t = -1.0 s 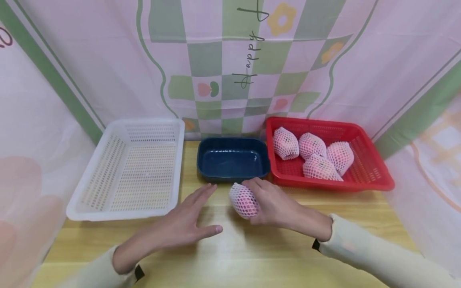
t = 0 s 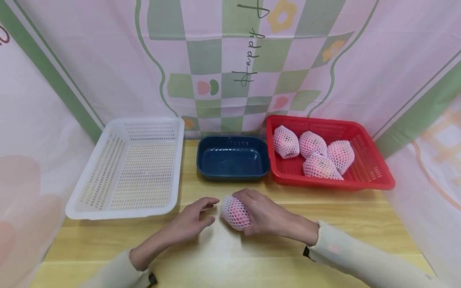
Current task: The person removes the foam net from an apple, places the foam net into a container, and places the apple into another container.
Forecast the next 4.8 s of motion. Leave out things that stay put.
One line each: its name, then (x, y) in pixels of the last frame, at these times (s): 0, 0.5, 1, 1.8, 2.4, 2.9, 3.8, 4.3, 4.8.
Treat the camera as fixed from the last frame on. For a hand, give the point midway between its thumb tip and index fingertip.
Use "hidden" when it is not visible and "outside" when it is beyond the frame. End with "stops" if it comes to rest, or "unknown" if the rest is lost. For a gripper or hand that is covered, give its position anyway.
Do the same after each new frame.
red apple: (237, 213) (235, 216) (233, 217) (232, 215) (231, 214) (230, 214) (226, 212) (222, 210) (219, 211)
white foam net: (236, 213) (233, 216) (232, 217) (232, 215) (231, 214) (231, 214) (232, 212) (240, 209) (245, 185)
left hand: (227, 208) (228, 210) (231, 210) (236, 214) (237, 213) (236, 212) (233, 210) (236, 209) (232, 208)
right hand: (248, 214) (246, 216) (243, 217) (244, 214) (241, 212) (240, 211) (244, 208) (254, 201) (258, 182)

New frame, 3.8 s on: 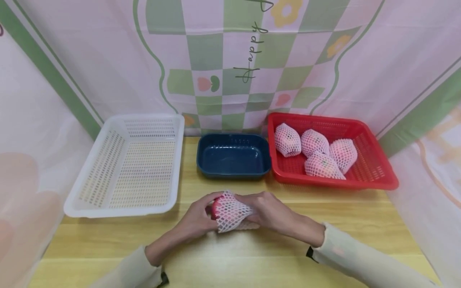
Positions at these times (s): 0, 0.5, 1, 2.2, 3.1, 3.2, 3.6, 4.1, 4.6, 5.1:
red apple: (226, 211) (222, 209) (219, 210) (201, 191) (182, 161) (179, 158) (161, 143) (143, 132) (136, 126) (135, 128)
white foam net: (233, 211) (241, 208) (246, 184) (242, 157) (246, 159) stops
left hand: (234, 209) (236, 208) (232, 207) (216, 188) (195, 157) (191, 154) (174, 139) (155, 127) (148, 120) (143, 121)
right hand: (245, 207) (255, 201) (259, 181) (256, 154) (261, 152) (262, 150) (281, 143) (309, 149) (330, 162) (334, 170)

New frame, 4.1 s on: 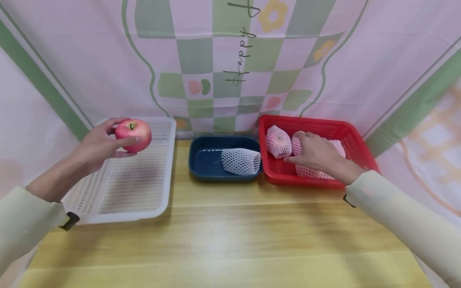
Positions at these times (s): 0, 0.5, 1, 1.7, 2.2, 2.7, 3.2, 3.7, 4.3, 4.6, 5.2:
red apple: (133, 135) (127, 129) (125, 131) (124, 138) (123, 141) (129, 145) stops
red apple: (313, 170) (313, 170) (313, 170) (309, 165) (307, 165) (308, 164) (310, 163) (313, 159) (316, 156) (316, 153) (303, 153)
white foam net: (313, 170) (313, 170) (313, 170) (308, 165) (306, 165) (307, 164) (309, 163) (313, 160) (316, 158) (317, 156) (303, 155)
left hand: (146, 130) (138, 123) (134, 124) (134, 132) (134, 136) (137, 141) (140, 141) (134, 143) (127, 136) (129, 132) (143, 136)
right hand: (299, 150) (319, 162) (324, 170) (320, 173) (317, 174) (317, 173) (321, 173) (324, 169) (328, 165) (328, 161) (314, 159)

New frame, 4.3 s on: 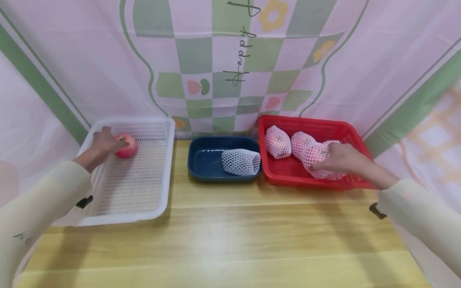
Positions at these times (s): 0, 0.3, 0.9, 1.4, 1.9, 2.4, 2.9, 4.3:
red apple: (316, 157) (316, 154) (303, 153) (285, 162) (272, 169) (256, 184) (250, 196) (237, 210)
white foam net: (317, 158) (317, 156) (304, 155) (285, 164) (272, 170) (255, 184) (249, 196) (236, 210)
left hand: (125, 136) (127, 132) (141, 136) (154, 141) (169, 150) (185, 160) (196, 169) (218, 204)
right hand: (328, 166) (327, 161) (314, 159) (297, 166) (282, 174) (268, 188) (262, 197) (249, 210)

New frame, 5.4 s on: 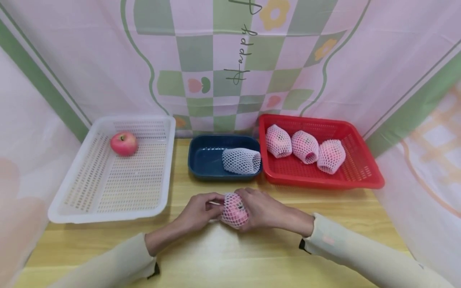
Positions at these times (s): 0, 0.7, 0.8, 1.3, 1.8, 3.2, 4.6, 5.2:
red apple: (236, 210) (235, 210) (235, 210) (233, 210) (231, 211) (224, 207) (223, 211) (214, 202)
white foam net: (235, 210) (235, 210) (235, 210) (234, 210) (233, 211) (233, 207) (241, 153) (240, 134)
left hand: (235, 206) (237, 208) (237, 208) (239, 209) (241, 210) (234, 206) (236, 207) (226, 199)
right hand: (246, 212) (245, 212) (244, 211) (243, 209) (240, 210) (251, 203) (258, 149) (256, 128)

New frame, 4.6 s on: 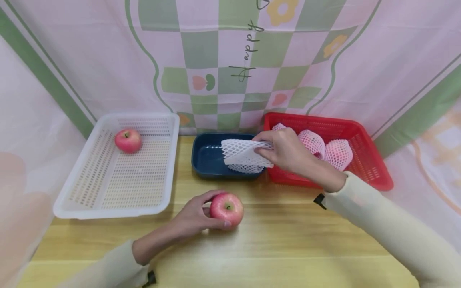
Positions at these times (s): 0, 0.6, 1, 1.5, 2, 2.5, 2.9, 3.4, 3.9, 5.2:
red apple: (226, 210) (218, 202) (200, 183) (169, 145) (154, 129) (155, 129) (156, 133) (159, 137) stops
white foam net: (245, 153) (244, 133) (243, 132) (239, 134) (237, 142) (238, 146) (238, 142) (240, 140) (244, 139) (244, 139)
left hand: (239, 207) (229, 198) (211, 179) (180, 140) (165, 122) (168, 123) (170, 128) (172, 133) (173, 134) (169, 135)
right hand: (263, 148) (261, 127) (259, 127) (255, 129) (253, 133) (258, 140) (257, 139) (261, 134) (282, 121) (292, 145)

